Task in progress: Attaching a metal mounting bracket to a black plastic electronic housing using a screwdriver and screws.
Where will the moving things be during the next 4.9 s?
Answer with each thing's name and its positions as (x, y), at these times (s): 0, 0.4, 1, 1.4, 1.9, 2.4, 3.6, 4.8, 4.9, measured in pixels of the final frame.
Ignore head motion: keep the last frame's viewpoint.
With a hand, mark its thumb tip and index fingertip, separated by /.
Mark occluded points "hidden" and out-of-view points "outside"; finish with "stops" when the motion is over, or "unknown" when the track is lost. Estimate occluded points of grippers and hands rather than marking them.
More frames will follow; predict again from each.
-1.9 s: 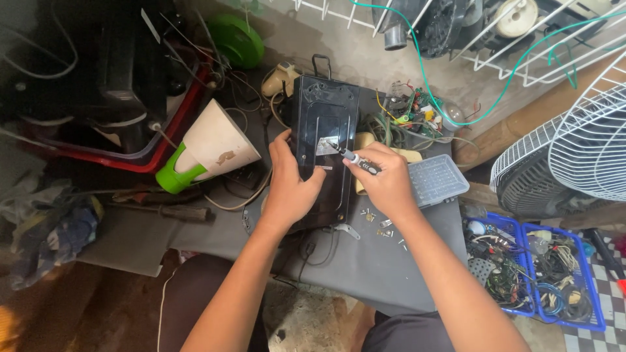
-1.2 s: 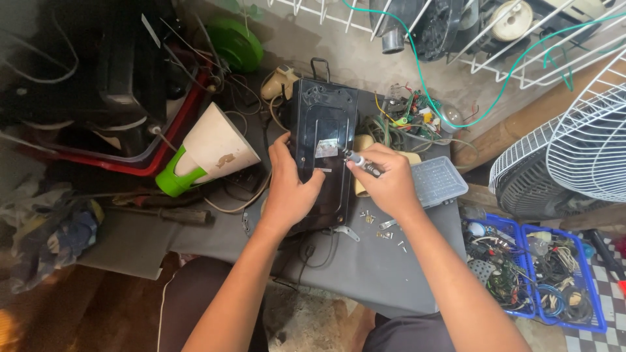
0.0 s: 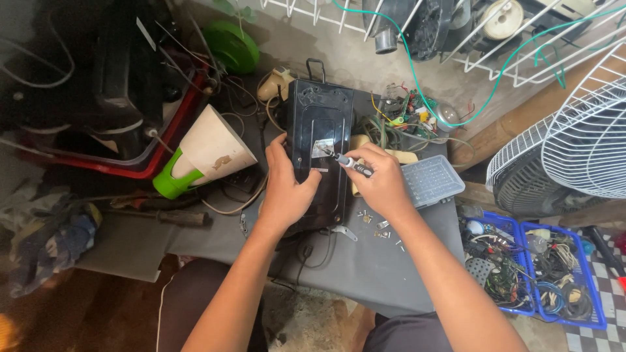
gray and black screwdriver: (350, 162) (352, 163) (370, 147) (396, 163) (388, 172) (376, 168) stops
left hand: (314, 175)/(289, 137) (315, 175)/(289, 138) (314, 174)/(289, 137) (316, 175)/(292, 137) (316, 172)/(291, 137) (314, 172)/(290, 136) (334, 174)/(286, 135) stops
right hand: (345, 164)/(342, 159) (344, 165)/(342, 160) (378, 172)/(375, 158) (406, 163)/(406, 160) (394, 171)/(392, 169) (391, 174)/(386, 164) (379, 174)/(381, 171) (379, 176)/(377, 171) (377, 174)/(382, 174)

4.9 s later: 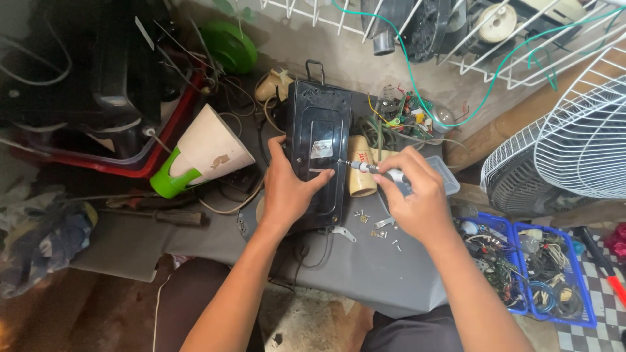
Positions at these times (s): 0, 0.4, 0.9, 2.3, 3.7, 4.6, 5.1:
gray and black screwdriver: (376, 170) (375, 169) (367, 175) (371, 170) (363, 175) (361, 175) (366, 170)
right hand: (376, 174)/(380, 174) (370, 167)/(390, 167) (371, 183)/(367, 178) (370, 173)/(375, 172) (366, 179)/(361, 164) (376, 191)/(366, 178) (368, 179)/(369, 163)

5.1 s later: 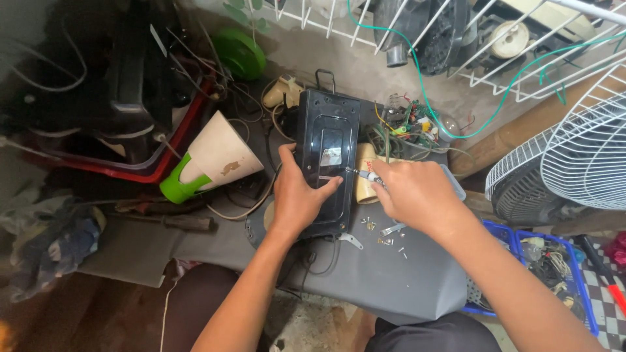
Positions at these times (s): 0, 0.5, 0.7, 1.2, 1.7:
black rectangular electronic housing: (328, 163) (327, 163) (329, 164) (327, 165) (333, 178)
gray and black screwdriver: (377, 178) (379, 179) (382, 178) (382, 157) (369, 182)
left hand: (338, 179)/(297, 146) (339, 181)/(297, 147) (341, 181)/(298, 146) (332, 167)/(294, 146) (331, 162)/(302, 130)
right hand: (379, 187)/(379, 171) (381, 184)/(382, 177) (394, 190)/(394, 179) (371, 163)/(369, 167) (349, 180)/(349, 167)

